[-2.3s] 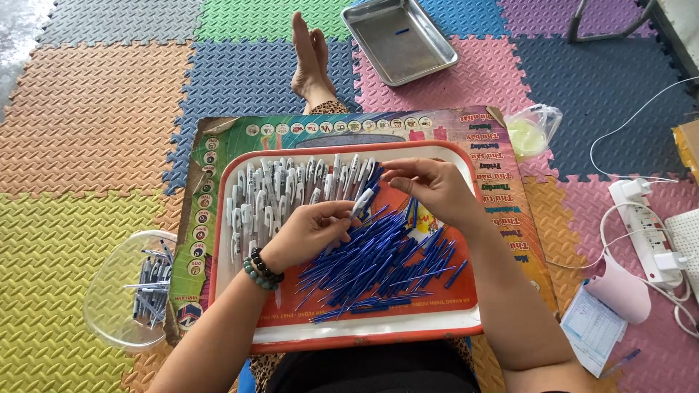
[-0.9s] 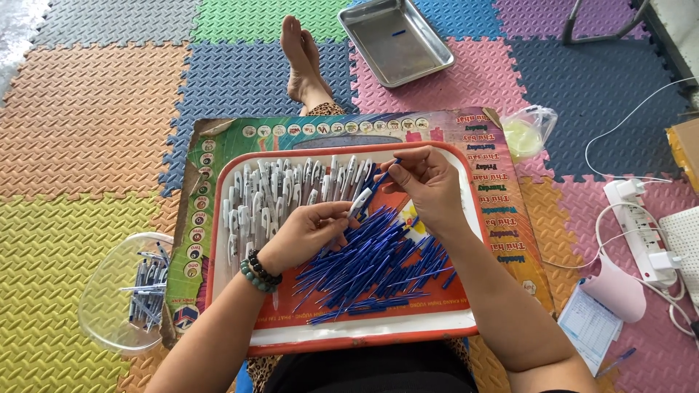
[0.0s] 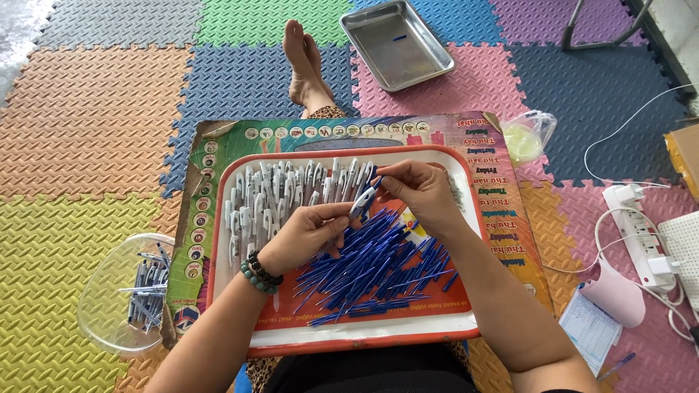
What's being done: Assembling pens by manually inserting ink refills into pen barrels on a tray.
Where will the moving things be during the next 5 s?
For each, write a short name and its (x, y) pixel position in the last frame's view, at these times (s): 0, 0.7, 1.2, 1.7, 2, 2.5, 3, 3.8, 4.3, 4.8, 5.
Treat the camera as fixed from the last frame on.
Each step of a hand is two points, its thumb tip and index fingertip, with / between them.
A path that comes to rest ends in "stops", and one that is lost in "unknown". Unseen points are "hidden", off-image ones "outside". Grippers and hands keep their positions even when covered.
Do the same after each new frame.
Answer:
white and clear pen barrel: (357, 210) (357, 210) (323, 192) (126, 279) hidden hidden hidden hidden hidden hidden hidden
white and clear pen barrel: hidden hidden hidden hidden hidden hidden (333, 192) (350, 216) (349, 216) (348, 214) (334, 201)
left hand: (346, 222)/(357, 204) (345, 224)/(357, 208) (308, 209)/(318, 191) (133, 296)/(128, 282) (149, 241)/(135, 223) (334, 184)/(329, 182) (341, 180)/(343, 169) (351, 216)/(357, 198) (351, 215)/(355, 195) (349, 216)/(354, 193) (333, 198)/(338, 175)
right hand: (384, 180)/(378, 171) (376, 187)/(372, 182) (384, 180)/(379, 169) (420, 170)/(419, 166) (397, 172)/(395, 166) (397, 174)/(395, 166) (394, 169)/(390, 162) (368, 194)/(372, 185) (361, 203)/(363, 197) (362, 203)/(358, 200) (356, 233)/(359, 225)

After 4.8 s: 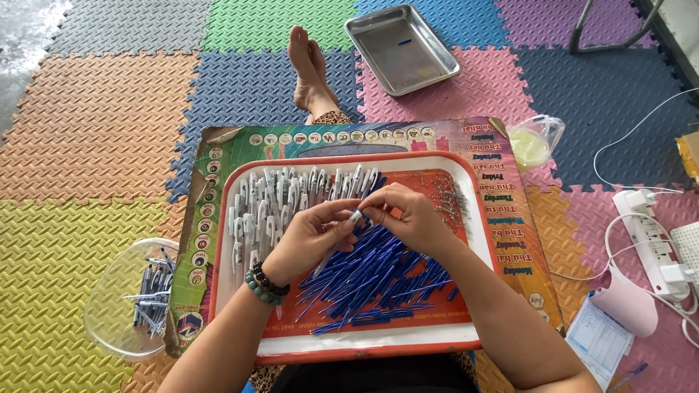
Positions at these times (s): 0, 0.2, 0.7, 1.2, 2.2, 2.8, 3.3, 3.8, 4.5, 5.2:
white and clear pen barrel: (351, 222) (337, 208) (341, 215) (348, 220) (340, 227) (339, 221) (354, 237) (328, 250) (352, 225) (351, 221)
blue ink refill: hidden hidden (384, 191) (384, 190) (372, 191) (376, 197) (382, 197) (408, 175) (397, 184) (373, 192)
short blue pen tube: hidden hidden hidden hidden hidden hidden hidden (430, 170) (420, 177) (390, 198)
left hand: (351, 224)/(356, 200) (335, 206)/(341, 182) (340, 217)/(348, 200) (347, 222)/(355, 204) (344, 231)/(349, 189) (340, 218)/(337, 174) (355, 238)/(361, 205) (345, 231)/(354, 228) (352, 231)/(359, 215) (350, 232)/(357, 208)
right hand: (364, 211)/(361, 208) (358, 241)/(362, 232) (415, 166)/(413, 163) (409, 165)/(406, 163) (381, 188)/(376, 184) (391, 177)/(388, 181) (397, 166)/(395, 175) (438, 145)/(436, 156) (430, 152)/(425, 162) (391, 180)/(388, 169)

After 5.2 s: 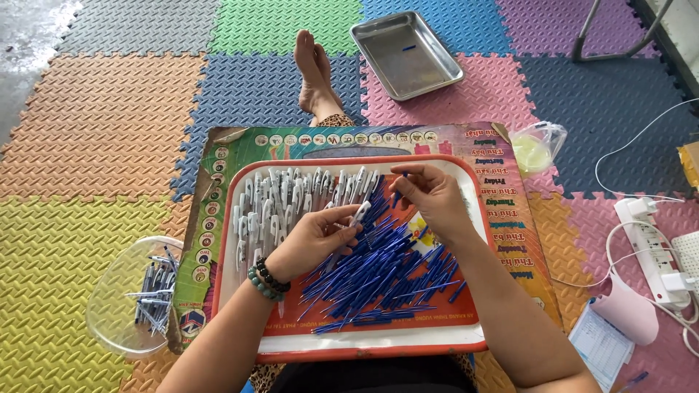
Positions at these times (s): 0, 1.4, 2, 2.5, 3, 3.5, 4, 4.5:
short blue pen tube: (394, 199) (376, 192) hidden hidden hidden hidden hidden hidden
left hand: (354, 231)/(361, 208) (345, 221)/(350, 208) (346, 222)/(352, 210) (344, 229)/(350, 223) stops
right hand: (396, 181)/(393, 169) (388, 184)/(383, 183) (376, 196)/(371, 194) (384, 189)/(379, 192) (388, 188)/(380, 191) (386, 190)/(381, 192) (387, 189)/(387, 201) (385, 187)/(397, 210)

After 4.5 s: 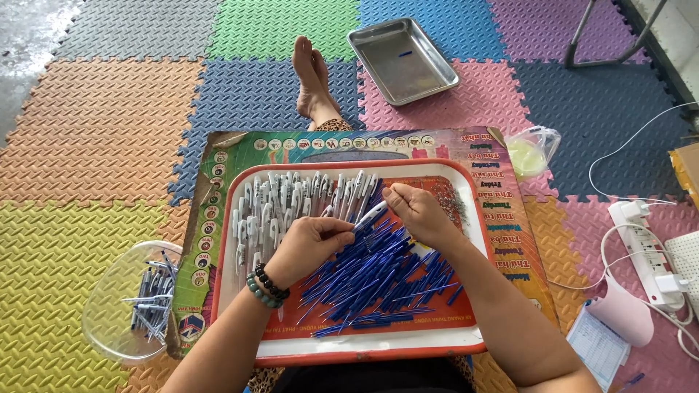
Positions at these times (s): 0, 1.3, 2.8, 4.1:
white and clear pen barrel: (366, 219) (124, 283) hidden hidden
left hand: (348, 238)/(352, 230) (123, 305)/(122, 295) (363, 236)/(364, 220) (355, 241)/(358, 223)
right hand: (383, 191)/(395, 214) (422, 176)/(424, 174) (407, 183)/(405, 181) (391, 195)/(384, 188)

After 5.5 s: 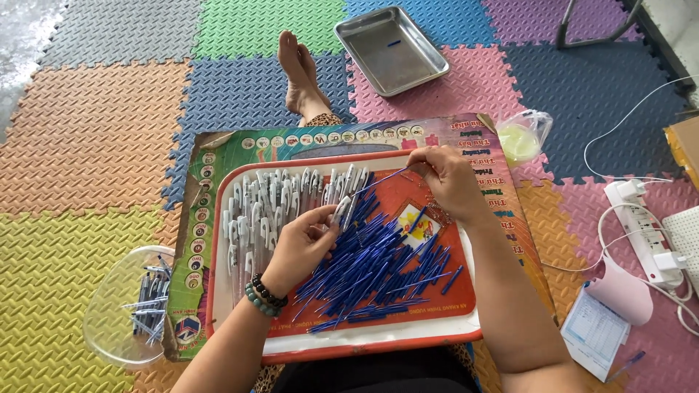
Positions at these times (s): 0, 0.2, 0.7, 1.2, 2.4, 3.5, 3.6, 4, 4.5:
blue ink refill: (380, 181) (381, 181) (379, 185) (365, 198) hidden hidden hidden hidden hidden
right hand: (409, 165)/(407, 166) (409, 167)/(405, 167) (402, 167)/(399, 166) (374, 180)/(375, 165) (378, 191)/(374, 188) (367, 188)/(365, 181) (365, 192)/(362, 185) (379, 177)/(375, 174) (370, 185)/(369, 189)

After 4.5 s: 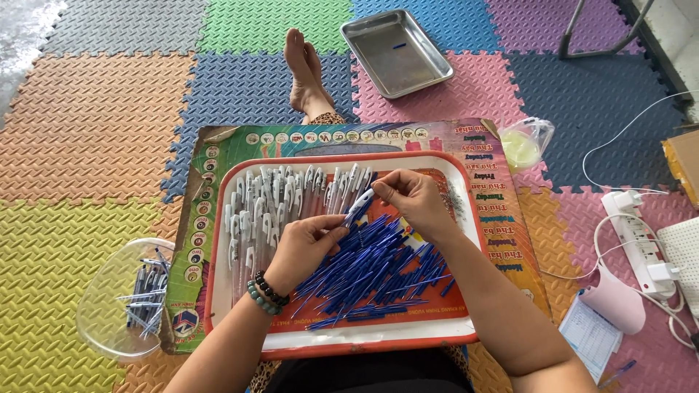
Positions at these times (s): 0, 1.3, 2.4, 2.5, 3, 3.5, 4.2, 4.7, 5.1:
white and clear pen barrel: (355, 210) (185, 197) hidden hidden hidden hidden hidden hidden hidden
white and clear pen barrel: hidden hidden hidden hidden hidden (342, 193) (352, 209) (346, 202) (339, 197)
left hand: (341, 233)/(343, 219) (193, 236)/(187, 217) (332, 223)/(324, 211) (333, 224)/(325, 209) (337, 205)/(327, 199) (340, 215)/(344, 203) (339, 223)/(344, 211) (332, 215)/(342, 201) (328, 215)/(337, 201)
right hand: (375, 185)/(374, 189) (407, 162)/(405, 157) (384, 196)/(382, 186) (381, 197)/(380, 191) (418, 168)/(419, 164) (406, 168)/(408, 165) (371, 192)/(369, 188) (383, 187)/(379, 180) (386, 191)/(388, 187)

